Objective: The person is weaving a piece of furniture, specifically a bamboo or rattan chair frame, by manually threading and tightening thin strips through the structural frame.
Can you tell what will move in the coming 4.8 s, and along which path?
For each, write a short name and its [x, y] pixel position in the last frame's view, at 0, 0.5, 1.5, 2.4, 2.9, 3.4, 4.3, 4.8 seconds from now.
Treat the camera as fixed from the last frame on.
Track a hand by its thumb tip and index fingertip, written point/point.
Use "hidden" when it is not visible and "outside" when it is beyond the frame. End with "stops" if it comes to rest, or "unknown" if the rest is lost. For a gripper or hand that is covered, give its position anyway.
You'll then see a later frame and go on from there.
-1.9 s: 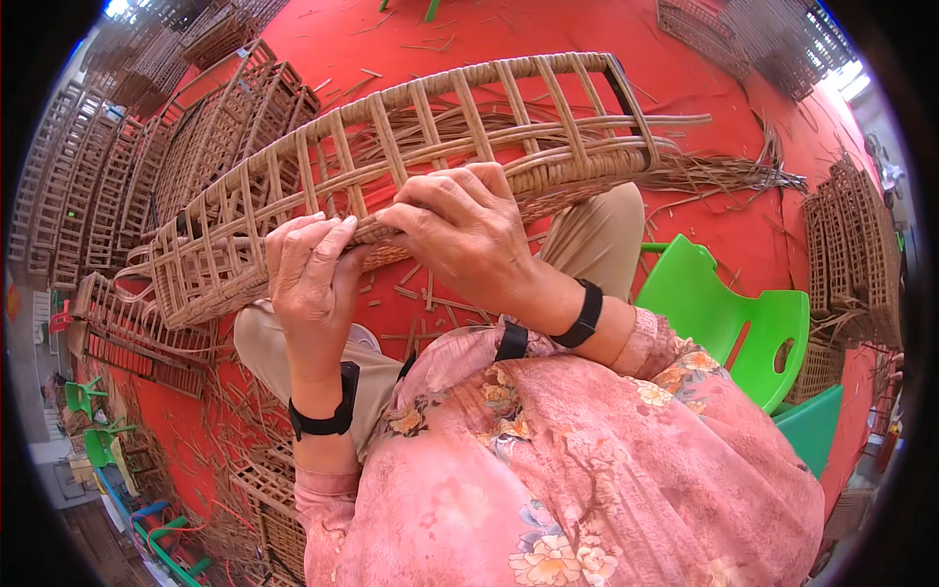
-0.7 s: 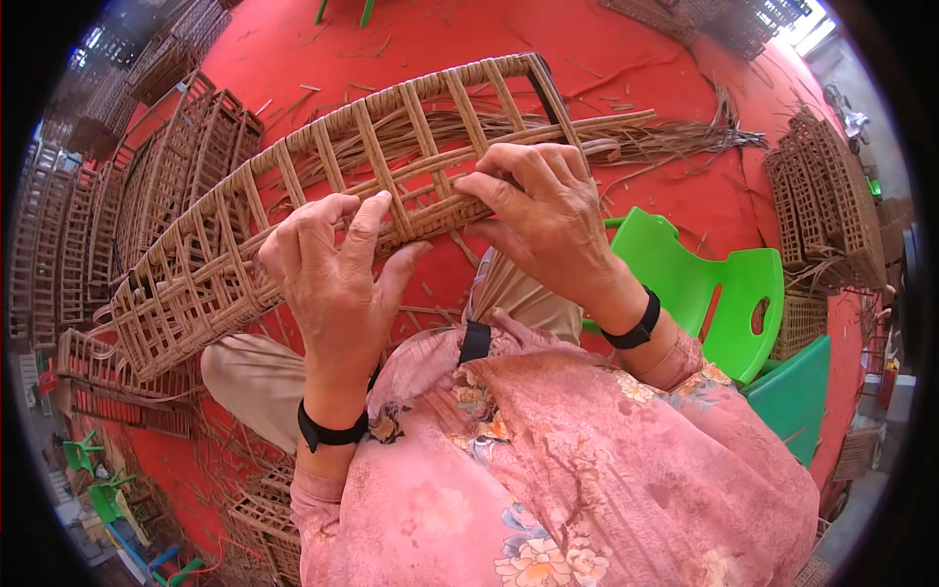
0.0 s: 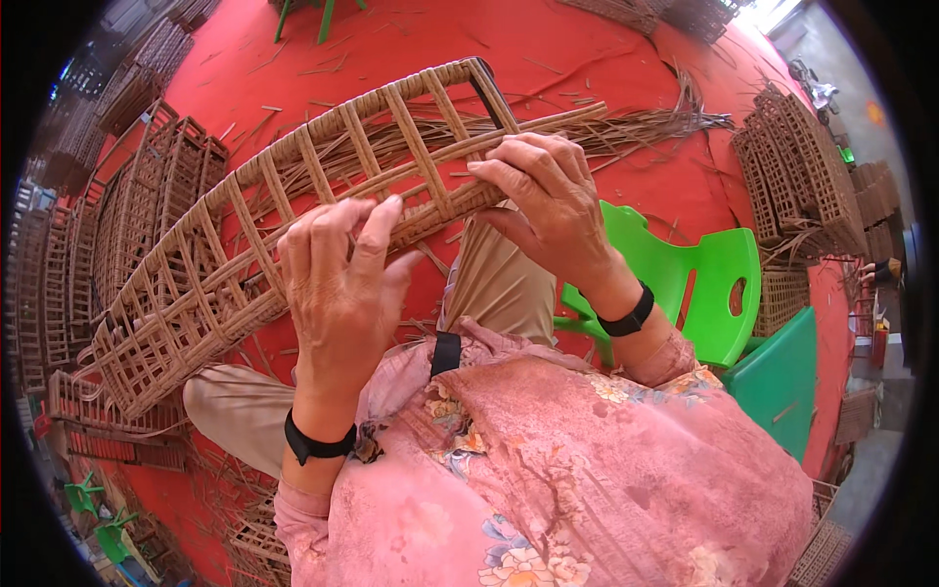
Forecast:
woven rattan rectangular frame: [301, 220] [303, 210] [320, 215] [254, 260] [240, 268] [227, 283] [235, 242] [318, 188]
thin tan rattan strip: hidden hidden hidden [121, 447] [121, 447] [121, 447] [120, 432] [175, 454]
left hand: [401, 256]/[397, 207] [460, 226]/[464, 180] [506, 213]/[518, 174] [381, 261]/[342, 230] [393, 274]/[357, 251] [384, 280]/[346, 248] [127, 393]/[139, 367] [155, 514]/[145, 495]
right hand: [484, 214]/[478, 171] [538, 170]/[547, 155] [575, 162]/[556, 162] [579, 114]/[569, 112] [633, 90]/[634, 78] [641, 74]/[632, 71] [521, 54]/[516, 62] [512, 17]/[506, 17]

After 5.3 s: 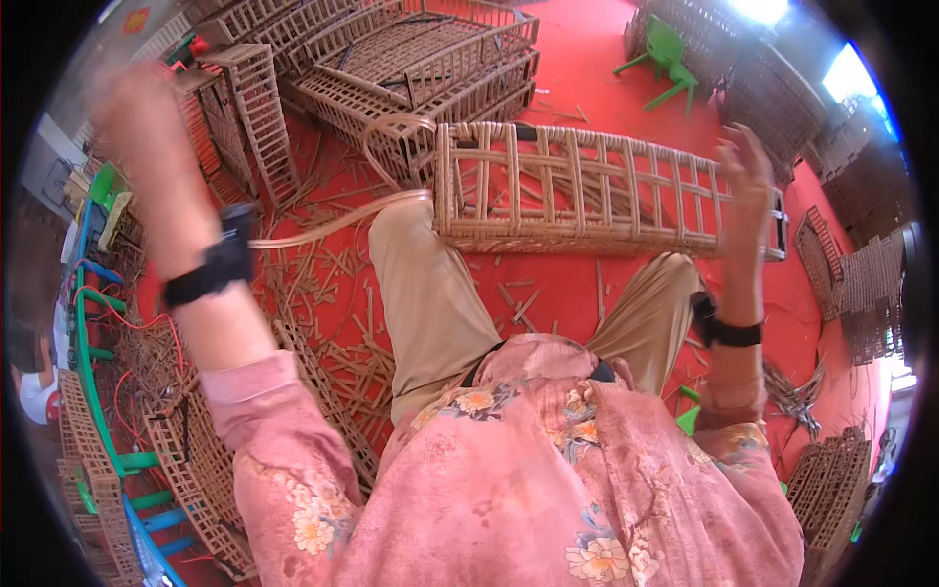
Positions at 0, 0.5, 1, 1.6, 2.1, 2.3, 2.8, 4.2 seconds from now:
woven rattan rectangular frame: [609, 191] [609, 191] [609, 191] [609, 191] [609, 191] [606, 191] [605, 185] [640, 185]
thin tan rattan strip: [315, 232] [524, 221] [411, 191] [429, 170] [411, 200] [426, 204] [457, 176] [605, 188]
left hand: [166, 79]/[184, 65] [477, 246]/[495, 211] [325, 206]/[312, 180] [400, 211]/[401, 214] [392, 220]/[380, 232] [407, 211]/[390, 225] [433, 177]/[421, 180] [563, 199]/[558, 182]
right hand: [728, 153]/[740, 133] [686, 170]/[666, 163] [585, 139]/[531, 138] [730, 77]/[724, 77] [529, 187]/[530, 179] [513, 199]/[521, 199] [521, 188]/[528, 190] [625, 191]/[622, 194]

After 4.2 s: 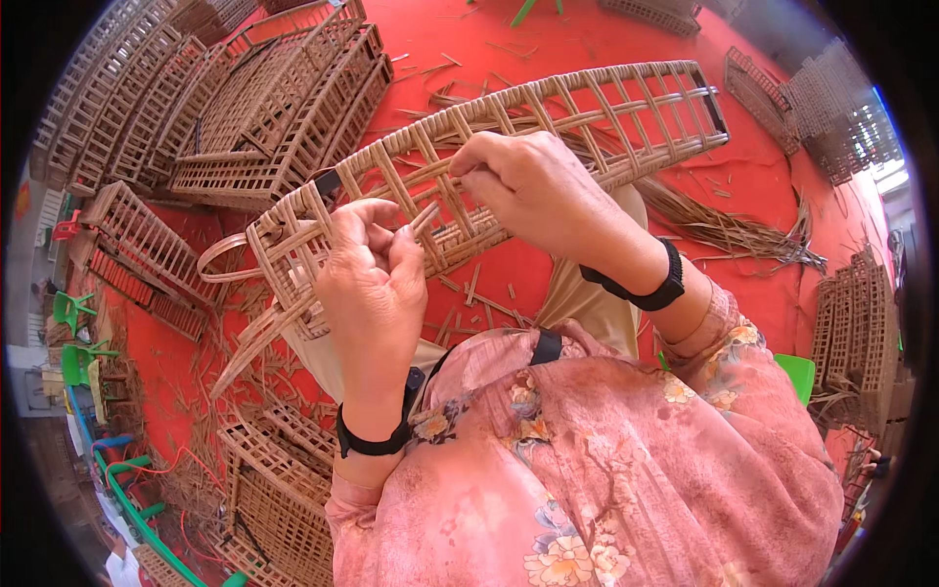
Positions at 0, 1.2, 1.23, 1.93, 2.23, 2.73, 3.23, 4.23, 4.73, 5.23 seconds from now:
woven rattan rectangular frame: [484, 164] [530, 155] [532, 155] [553, 155] [571, 147] [568, 145] [509, 168] [504, 160] [556, 161] [531, 164]
thin tan rattan strip: [421, 220] [503, 183] [505, 182] [562, 158] [594, 151] [618, 139] [594, 133] [614, 156] [648, 169] [614, 164]
left hand: [405, 228]/[391, 213] [494, 193]/[486, 165] [494, 193]/[487, 166] [550, 165]/[537, 136] [571, 154]/[560, 127] [610, 143]/[602, 117] [608, 196]/[613, 163] [365, 232]/[367, 197] [627, 173]/[637, 155] [610, 172]/[612, 152]
right hand: [474, 176]/[477, 175] [537, 172]/[528, 159] [540, 173]/[532, 160] [595, 148]/[586, 125] [619, 142]/[613, 125] [653, 121]/[644, 108] [642, 131]/[639, 114] [634, 160]/[633, 141] [670, 166]/[668, 138] [637, 179]/[630, 150]

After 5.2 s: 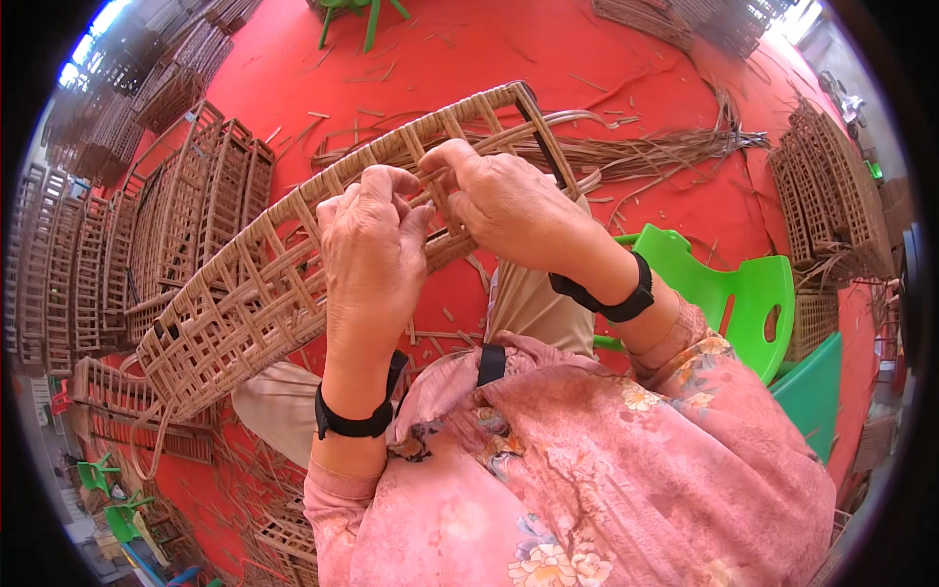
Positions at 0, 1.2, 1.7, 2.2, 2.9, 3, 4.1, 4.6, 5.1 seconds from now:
woven rattan rectangular frame: [352, 235] [356, 239] [319, 259] [321, 253] [394, 275] [443, 235] [358, 408] stops
thin tan rattan strip: [423, 195] [494, 153] [620, 113] [659, 104] hidden hidden hidden hidden hidden
thin tan rattan strip: [164, 419] [164, 419] [164, 419] [164, 419] [164, 419] [204, 463] [290, 464] [275, 489] [291, 478]
left hand: [417, 209]/[406, 189] [489, 173]/[479, 146] [406, 240]/[390, 224] [167, 413]/[170, 405] [226, 454]/[226, 413] [213, 463]/[217, 417] [316, 478]/[289, 454] [280, 532]/[277, 530] [319, 462]/[303, 452]
right hand: [459, 192]/[443, 164] [525, 162]/[516, 145] unknown

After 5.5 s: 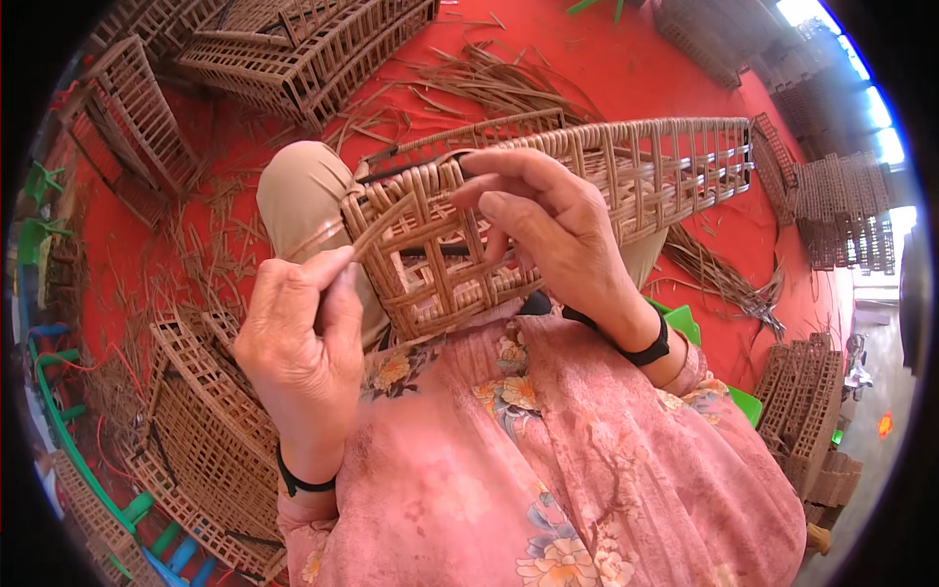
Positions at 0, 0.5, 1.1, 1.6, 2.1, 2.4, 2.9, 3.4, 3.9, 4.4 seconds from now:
woven rattan rectangular frame: [550, 205] [547, 200] [562, 193] [570, 193] [576, 199] [569, 200] [581, 195] [593, 182] [607, 179] [595, 180]
thin tan rattan strip: [374, 235] [376, 231] [418, 211] [456, 187] [451, 195] [494, 162] [482, 172] [507, 157] [545, 147] [538, 137]
left hand: [349, 274]/[349, 253] [332, 267]/[336, 245] [397, 225]/[399, 205] [459, 189]/[454, 159] [459, 179]/[454, 158] [449, 155]/[452, 132] [507, 166]/[507, 137] [539, 143]/[537, 121] [587, 139]/[587, 117] [573, 127]/[574, 109]
right hand: [486, 205]/[464, 171] [452, 235]/[425, 170] [468, 178]/[471, 138] [529, 168]/[527, 131] [513, 166]/[507, 135] [599, 145]/[598, 107] [589, 154]/[584, 121] [603, 141]/[599, 119] [632, 140]/[628, 122] [620, 135]/[612, 110]

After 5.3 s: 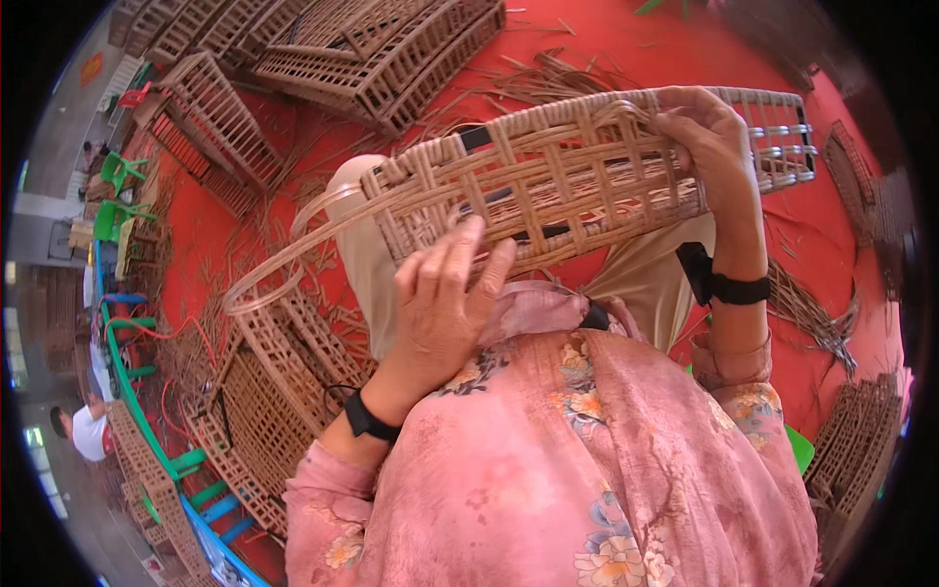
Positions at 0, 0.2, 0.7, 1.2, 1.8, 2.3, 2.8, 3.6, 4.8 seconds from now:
woven rattan rectangular frame: [587, 176] [581, 139] [564, 131] [581, 129] [594, 128] [610, 138] [607, 141] [625, 142] [643, 148]
thin tan rattan strip: [616, 117] [593, 81] [611, 75] [605, 82] [571, 92] [668, 95] [659, 116] [712, 135] [760, 172]
left hand: [492, 293]/[509, 253] [433, 219]/[456, 192] [341, 151]/[354, 122] [573, 70]/[586, 64] [561, 88]/[553, 84] [653, 98]/[652, 89] [655, 112]/[656, 100] [710, 136]/[710, 117] [749, 156]/[752, 140]
right hand: [661, 113]/[655, 98] [638, 91]/[632, 77] [653, 70]/[648, 53] [643, 91]/[640, 65] [607, 102]/[606, 79] [687, 98]/[687, 74] [681, 124]/[678, 112] [761, 158]/[759, 142] [785, 187]/[784, 177]

